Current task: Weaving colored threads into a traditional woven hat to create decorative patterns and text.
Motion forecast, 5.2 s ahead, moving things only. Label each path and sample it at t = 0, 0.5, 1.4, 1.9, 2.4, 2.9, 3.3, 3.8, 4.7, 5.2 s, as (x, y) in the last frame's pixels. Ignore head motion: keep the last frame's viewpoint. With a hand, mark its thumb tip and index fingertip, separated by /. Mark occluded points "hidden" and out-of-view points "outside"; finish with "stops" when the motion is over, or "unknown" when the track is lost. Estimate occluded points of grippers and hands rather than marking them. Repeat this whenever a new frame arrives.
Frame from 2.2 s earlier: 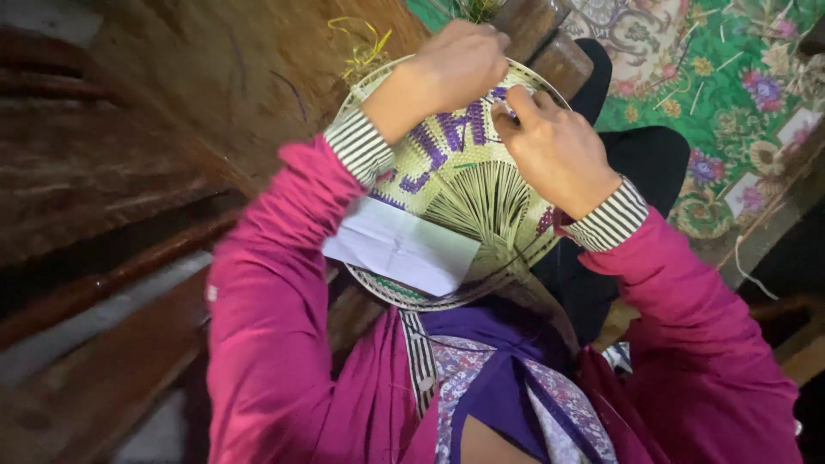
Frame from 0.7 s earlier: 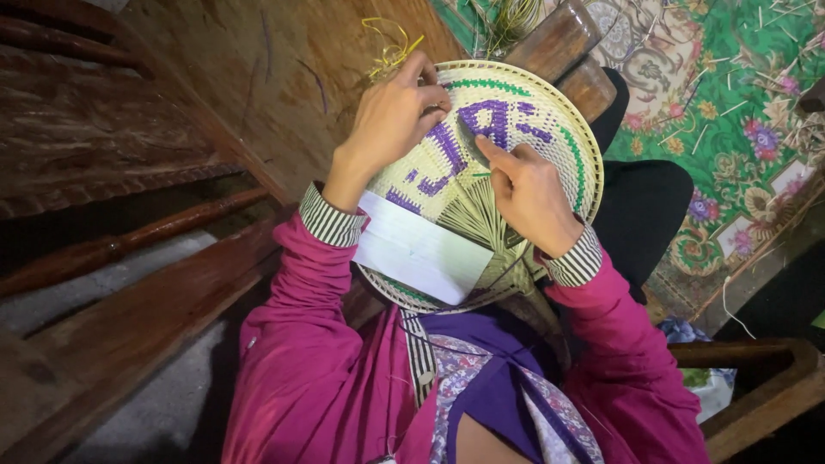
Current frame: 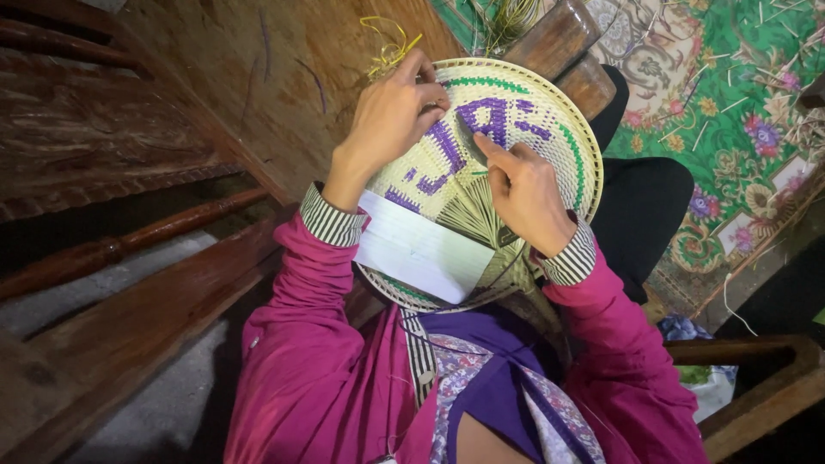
small knife with curved dark handle: (494, 159) (509, 167) (536, 171) (499, 165) (492, 162) (494, 162) (494, 162) (500, 159) (473, 165) (554, 186)
left hand: (436, 111)/(439, 106) (443, 105)/(440, 106) (460, 105)/(454, 106) (438, 104)/(456, 101) (440, 105)/(457, 97) (442, 106)/(458, 97) (444, 108)/(450, 102) (451, 100)/(445, 90) (418, 1)/(415, 7) (431, 85)/(408, 66)
right hand: (497, 171)/(478, 141) (512, 167)/(498, 127) (543, 154)/(535, 120) (507, 169)/(488, 140) (501, 168)/(480, 137) (500, 164)/(482, 132) (503, 164)/(483, 133) (499, 163)/(493, 130) (480, 168)/(475, 123) (557, 179)/(552, 148)

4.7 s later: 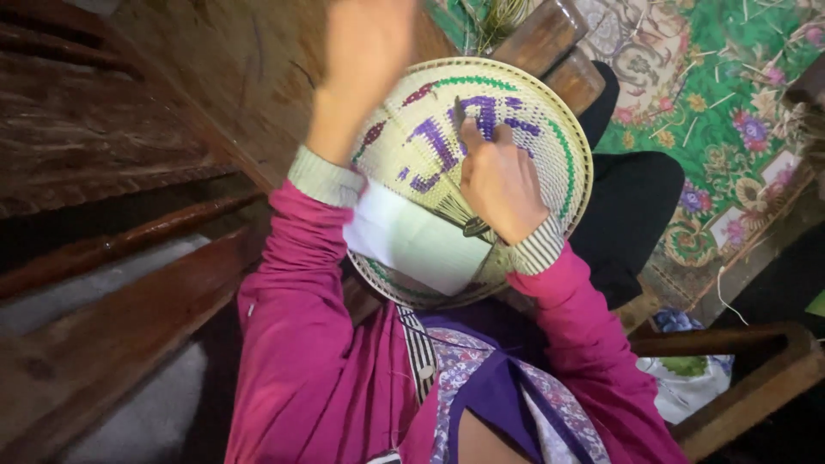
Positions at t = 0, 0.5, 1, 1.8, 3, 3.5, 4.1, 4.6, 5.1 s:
round woven straw fan with purple lettering: (468, 180) (472, 175) (494, 173) (497, 175) (479, 155) stops
small knife with curved dark handle: (468, 161) (545, 182) (498, 168) (473, 175) (597, 188) (530, 160) (518, 143) stops
thin metal needle: hidden hidden hidden hidden hidden hidden (524, 158) (545, 163) (531, 153)
left hand: outside/(408, 4) (424, 82)/(401, 63) (421, 103)/(407, 76) (441, 107)/(410, 78) (418, 25)/outside (452, 61)/(452, 31) (538, 163)/(535, 157) (548, 173)/(548, 168) (532, 162)/(541, 146)
right hand: (475, 165)/(469, 120) (551, 174)/(546, 143) (504, 168)/(495, 137) (484, 182)/(468, 146) (576, 193)/(568, 160) (487, 179)/(476, 140) (549, 160)/(546, 167) (672, 191)/(712, 148) (539, 170)/(545, 155)

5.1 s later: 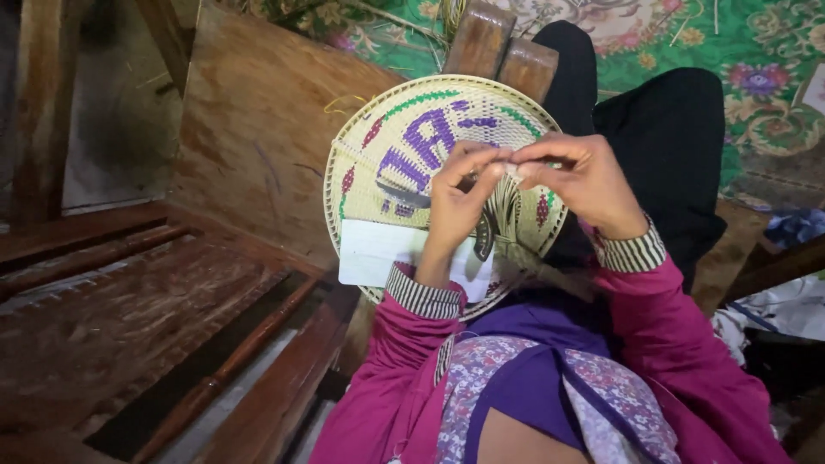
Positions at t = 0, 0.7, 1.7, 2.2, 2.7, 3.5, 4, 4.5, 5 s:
long purple strand: (513, 162) (510, 149) (508, 158) (506, 158) (507, 161) (517, 156) (513, 164) (501, 173) (501, 174)
thin metal needle: (500, 162) (501, 157) (500, 160) (500, 160) (501, 166) (505, 170) (504, 172) (502, 176) (500, 181)
right hand: (517, 172)/(515, 156) (510, 142)/(512, 136) (509, 141)/(506, 143) (511, 143)/(506, 144) (510, 150)/(509, 149) (529, 157)/(523, 148) (518, 162)/(516, 159) (503, 157)/(500, 159) (499, 191)/(506, 161)

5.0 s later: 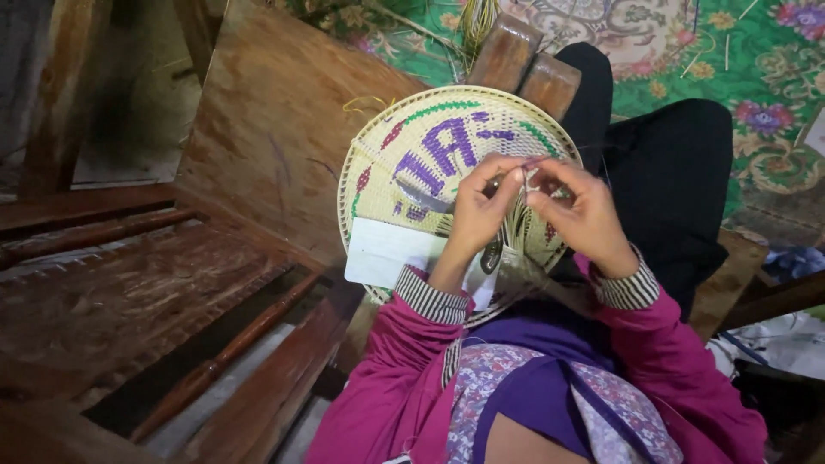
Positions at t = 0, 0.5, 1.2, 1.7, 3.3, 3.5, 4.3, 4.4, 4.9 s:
long purple strand: (526, 180) (503, 194) (536, 151) (519, 198) (464, 170) (462, 166) (473, 166) (476, 160) (491, 181)
thin metal needle: (525, 187) hidden hidden (497, 139) hidden hidden hidden (481, 116) (504, 160)
left hand: (525, 170)/(529, 158) (489, 204)/(491, 203) (404, 189)/(392, 174) (507, 208)/(516, 196) (460, 153)/(469, 152) (459, 157)/(469, 153) (460, 144)/(471, 134) (468, 145)/(481, 140) (488, 155)/(506, 150)
right hand: (523, 197)/(533, 168) (542, 159)/(529, 160) (602, 137)/(578, 126) (531, 187)/(522, 176) (522, 163)/(506, 154) (512, 177)/(506, 170) (341, 248)/(316, 234) (339, 263)/(317, 259) (505, 204)/(498, 192)

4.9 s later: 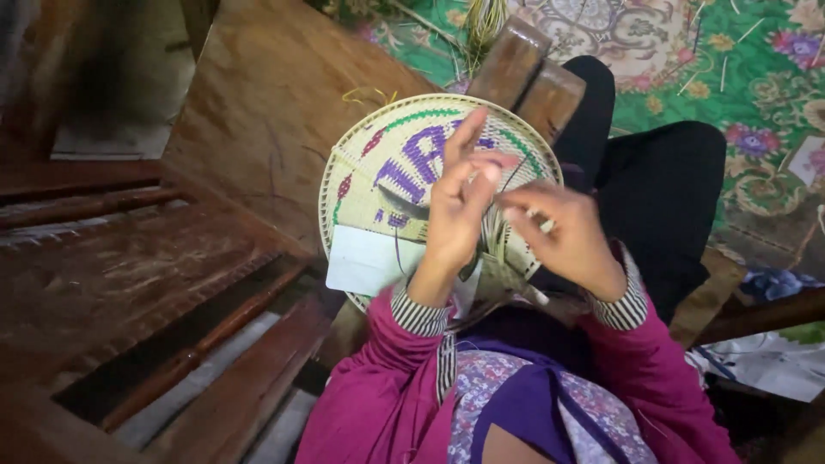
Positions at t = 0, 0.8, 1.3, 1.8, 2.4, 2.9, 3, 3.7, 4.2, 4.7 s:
small knife with curved dark handle: (419, 211) (419, 211) (471, 229) (543, 205) (580, 202) (577, 194) (577, 194) (574, 191) (580, 203) (571, 204)
long purple strand: (498, 193) (517, 185) (480, 147) (475, 128) (505, 168) (566, 158) (568, 162) (576, 154) (601, 166) (509, 134)
thin metal needle: (513, 173) (528, 203) (505, 125) hidden hidden hidden hidden hidden hidden hidden
left hand: (498, 167)/(516, 162) (511, 187)/(523, 179) (479, 156)/(484, 146) (445, 154)/(451, 141) (480, 168)/(488, 157) (500, 194)/(506, 184) (500, 197)/(507, 186) (504, 195)/(507, 182) (500, 202)/(500, 186) (488, 184)/(483, 183)
right hand: (507, 215)/(501, 203) (628, 147)/(619, 104) (463, 247)/(471, 212) (516, 221)/(521, 187) (526, 175)/(522, 187) (515, 184)/(517, 176) (514, 184)/(517, 177) (515, 178)/(515, 177) (512, 184)/(515, 186) (540, 192)/(531, 198)

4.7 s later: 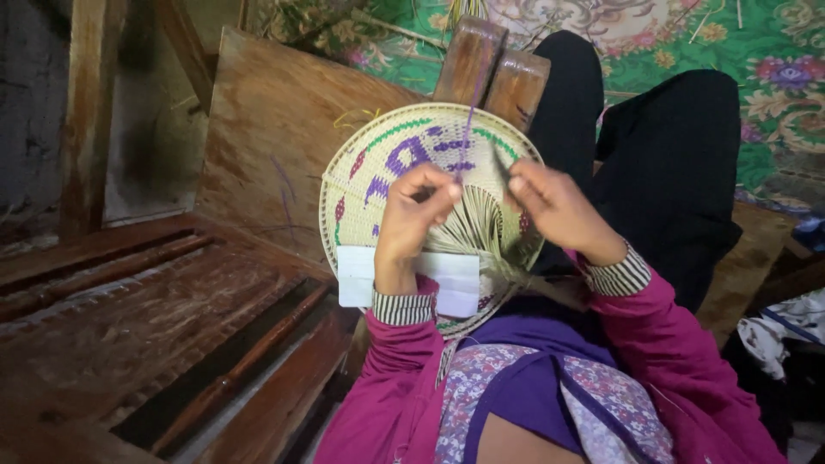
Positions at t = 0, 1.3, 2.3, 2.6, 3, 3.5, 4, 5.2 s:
round woven straw fan with purple lettering: (436, 219) (436, 219) (436, 219) (436, 219) (447, 218) (478, 213) (484, 210) (506, 201)
small knife with curved dark handle: (516, 191) (606, 174) (387, 255) stops
long purple strand: (467, 135) (513, 130) (491, 136) (469, 163) (536, 140) (517, 67) (463, 71) (427, 86)
thin metal needle: hidden (313, 223) (448, 207) (496, 202) (533, 170) (510, 148) (486, 123) (447, 119)
left hand: (460, 186)/(455, 186) (254, 204)/(255, 198) (495, 182)/(490, 183) (484, 175)/(471, 172) (373, 154)/(354, 137) (360, 178)/(364, 169) (395, 145)/(382, 126) (443, 134)/(423, 126)
right hand: (513, 182)/(507, 189) (632, 99)/(624, 147) (491, 212)/(491, 189) (506, 215)/(492, 186) (535, 155)/(531, 143) (521, 81)/(526, 78) (499, 100)/(506, 97) (461, 104)/(463, 109)

